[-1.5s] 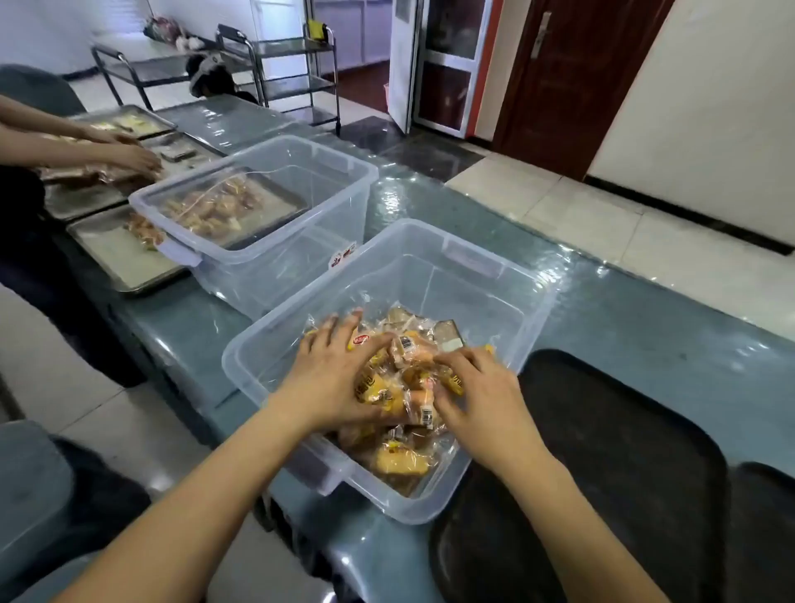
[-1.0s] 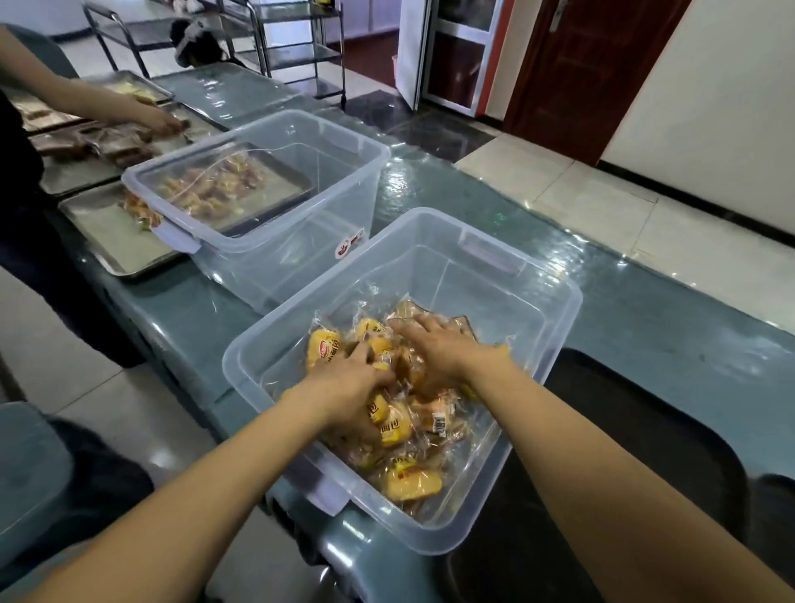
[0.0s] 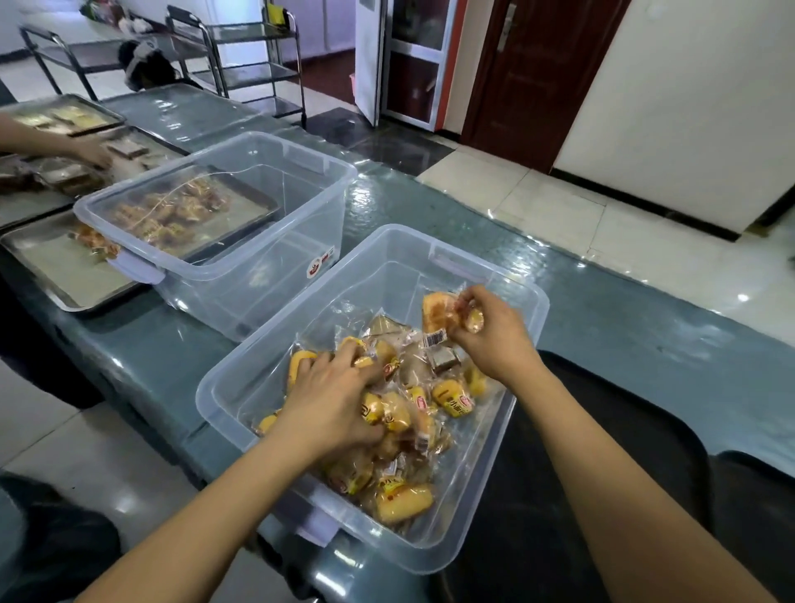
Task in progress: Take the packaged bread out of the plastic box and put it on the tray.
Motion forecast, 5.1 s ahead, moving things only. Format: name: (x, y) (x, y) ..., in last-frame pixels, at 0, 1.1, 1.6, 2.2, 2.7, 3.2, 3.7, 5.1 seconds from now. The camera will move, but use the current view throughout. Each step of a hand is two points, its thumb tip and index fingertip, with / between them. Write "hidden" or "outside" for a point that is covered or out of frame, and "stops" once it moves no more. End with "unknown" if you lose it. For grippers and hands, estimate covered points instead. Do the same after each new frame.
bunch of yellow wrapped buns: (376, 392) outside outside outside outside outside stops
bunch of orange wrapped buns: (448, 315) outside outside outside outside outside stops
left hand: (392, 435)/(383, 383) outside outside outside outside outside outside (371, 425)/(357, 372)
right hand: (449, 329)/(457, 309) outside outside outside outside outside outside (422, 406)/(423, 371)

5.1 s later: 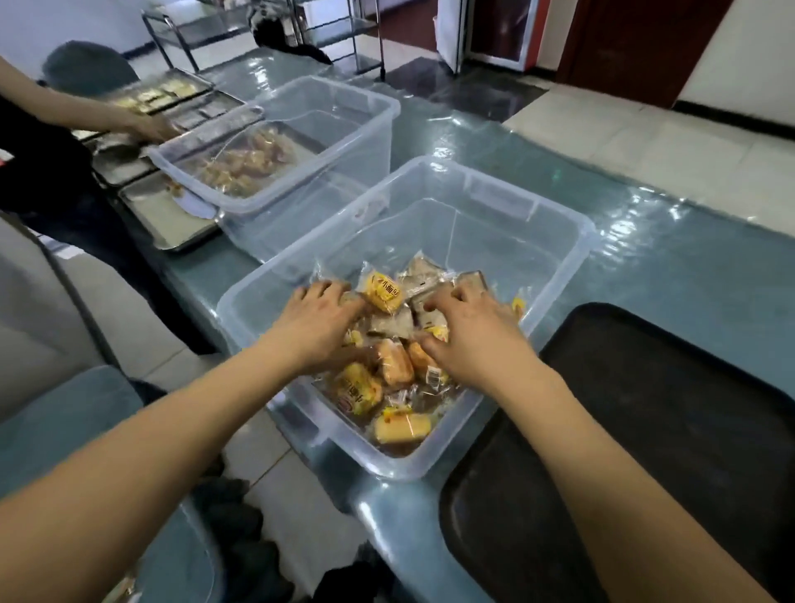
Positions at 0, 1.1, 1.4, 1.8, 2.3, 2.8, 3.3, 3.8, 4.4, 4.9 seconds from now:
bunch of yellow wrapped buns: (354, 333) (358, 317) (326, 338) (311, 329) (300, 318) (376, 297) (424, 234) outside outside hidden
bunch of yellow wrapped buns: hidden (426, 368) (434, 361) (450, 341) (445, 344) (467, 289) (596, 214) outside outside hidden
left hand: (372, 349)/(366, 300) (342, 345)/(382, 296) (321, 376)/(371, 322) (329, 364)/(363, 329) (312, 372)/(359, 339) (383, 324)/(400, 298) (428, 261)/(454, 220) outside outside unknown
right hand: (417, 332)/(427, 299) (395, 367)/(431, 338) (401, 363)/(434, 335) (414, 333)/(455, 324) (406, 341)/(445, 332) (426, 296)/(452, 276) (522, 231)/(575, 186) outside unknown

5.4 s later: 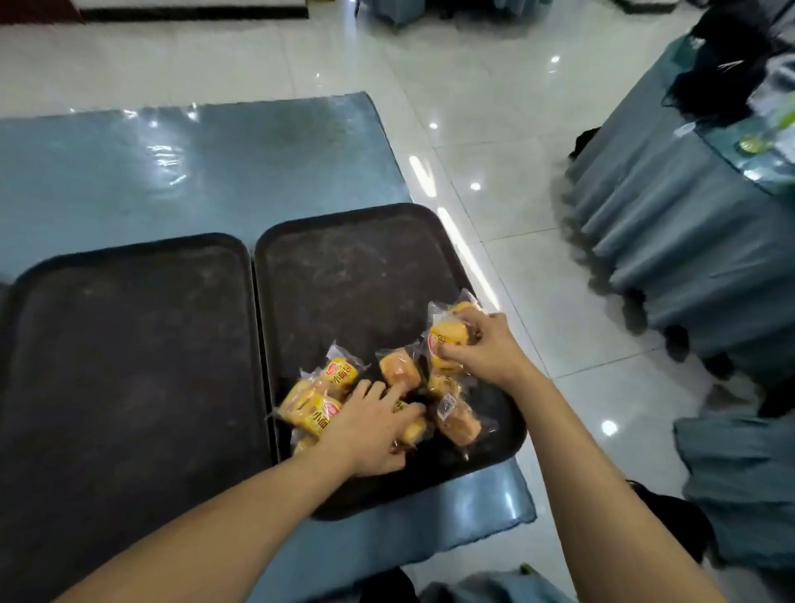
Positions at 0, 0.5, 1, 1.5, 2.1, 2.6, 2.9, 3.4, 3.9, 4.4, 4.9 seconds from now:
bunch of yellow wrapped buns: (452, 332) (430, 325) (450, 328) stops
left hand: (407, 454)/(422, 401) (383, 438)/(363, 400) (326, 422)/(321, 393) outside outside unknown
right hand: (434, 351)/(448, 322) (413, 348)/(429, 308) (373, 347)/(372, 321) (32, 482)/(5, 450) outside outside outside outside outside outside outside

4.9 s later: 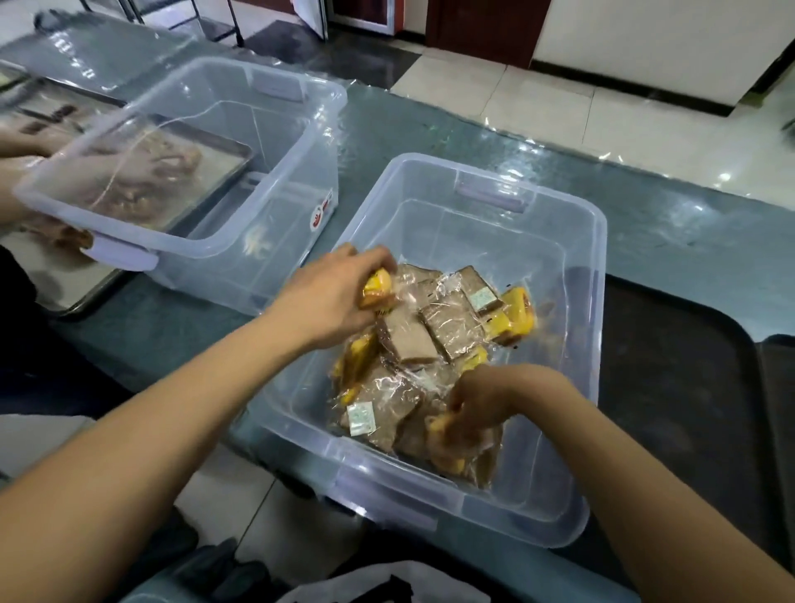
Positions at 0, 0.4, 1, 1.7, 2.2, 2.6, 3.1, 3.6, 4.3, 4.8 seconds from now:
yellow wrapped bun: (376, 287) (406, 265) outside outside outside outside outside outside hidden hidden
pair of wrapped buns: (443, 435) (462, 370) outside outside outside outside outside outside hidden hidden
left hand: (400, 313)/(398, 272) (407, 291)/(420, 239) (785, 395)/outside outside outside outside outside outside outside (646, 543)/(603, 491)
right hand: (445, 435)/(457, 428) (450, 380)/(467, 372) outside outside outside outside outside outside outside (644, 438)/(627, 399)

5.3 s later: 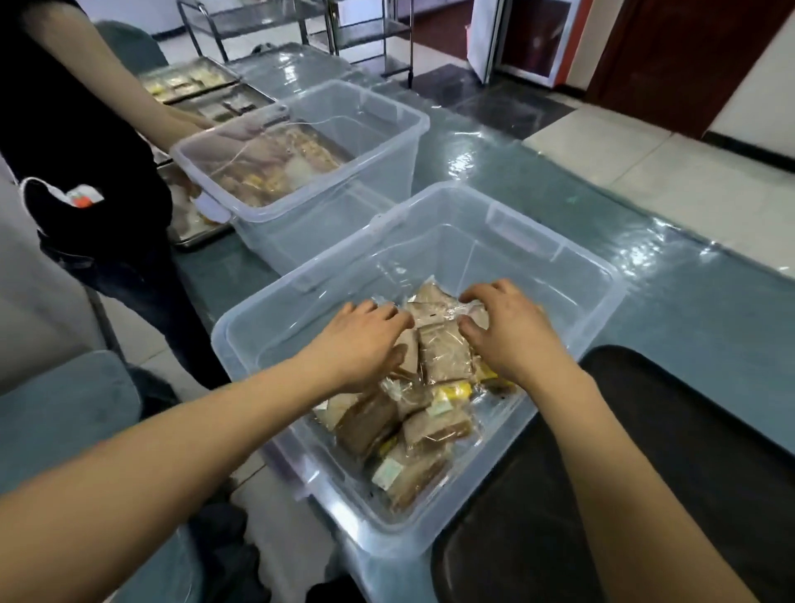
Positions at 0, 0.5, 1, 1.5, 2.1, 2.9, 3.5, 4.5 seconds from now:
stack of wrapped brown bread slices: (404, 352) (396, 361) (347, 362) (347, 408) (362, 378) (375, 430) (554, 316) outside
stack of wrapped brown bread slices: (445, 352) (437, 360) (430, 304) (412, 318) (405, 411) (438, 305) (764, 362) outside
left hand: (408, 343)/(410, 321) (386, 325)/(399, 305) (356, 336)/(367, 322) (337, 395)/(375, 365) (345, 366)/(368, 337) (351, 415)/(394, 396) (516, 340)/(538, 286) outside
right hand: (459, 317)/(461, 299) (450, 344)/(448, 320) (450, 296)/(463, 288) (428, 315)/(433, 296) (426, 406)/(447, 413) (466, 331)/(483, 306) (738, 397)/outside outside

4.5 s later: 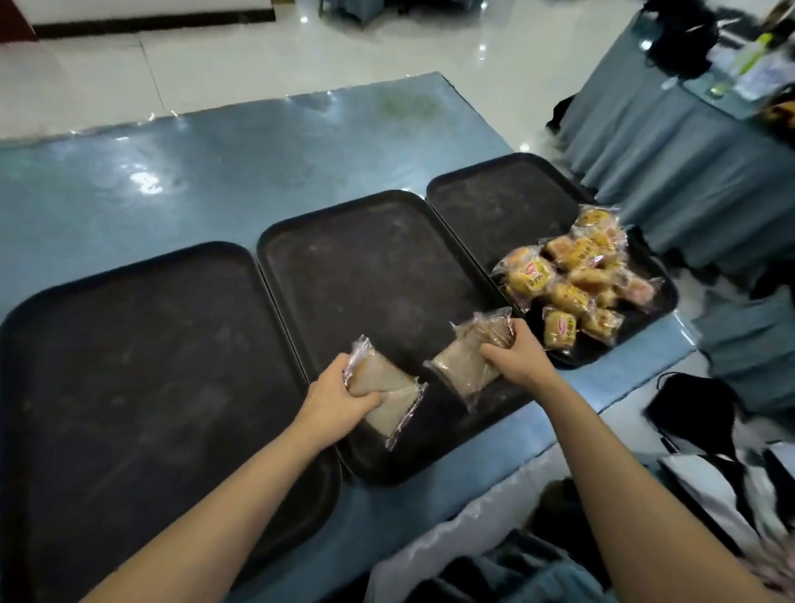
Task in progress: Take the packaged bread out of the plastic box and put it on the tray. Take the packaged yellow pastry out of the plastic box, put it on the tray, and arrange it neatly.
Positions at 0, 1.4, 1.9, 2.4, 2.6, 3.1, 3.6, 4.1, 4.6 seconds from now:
stack of wrapped brown bread slices: (383, 390) (407, 369) stops
left hand: (385, 397)/(364, 380) (143, 515)/(128, 473) outside outside outside outside outside outside outside
right hand: (480, 350)/(496, 332) (228, 435)/(217, 392) outside outside outside outside outside outside outside

